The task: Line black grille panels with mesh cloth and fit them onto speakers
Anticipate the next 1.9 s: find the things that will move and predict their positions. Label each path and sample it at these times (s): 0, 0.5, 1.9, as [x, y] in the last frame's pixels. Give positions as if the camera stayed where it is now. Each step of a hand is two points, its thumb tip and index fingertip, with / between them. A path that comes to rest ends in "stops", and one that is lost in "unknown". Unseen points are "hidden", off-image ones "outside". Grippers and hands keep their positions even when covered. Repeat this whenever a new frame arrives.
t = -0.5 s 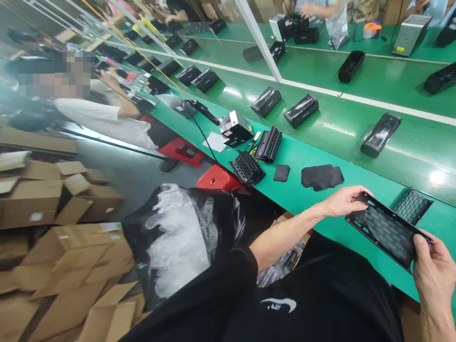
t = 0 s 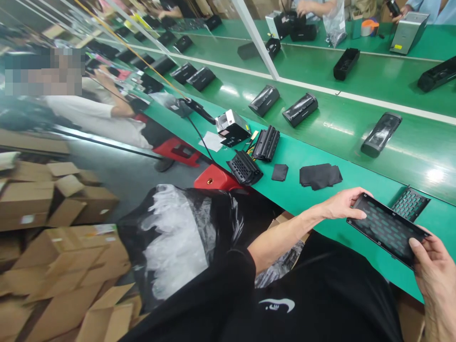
right hand: [409, 237]/[416, 231] [412, 232]/[416, 232] [421, 238]/[426, 237]

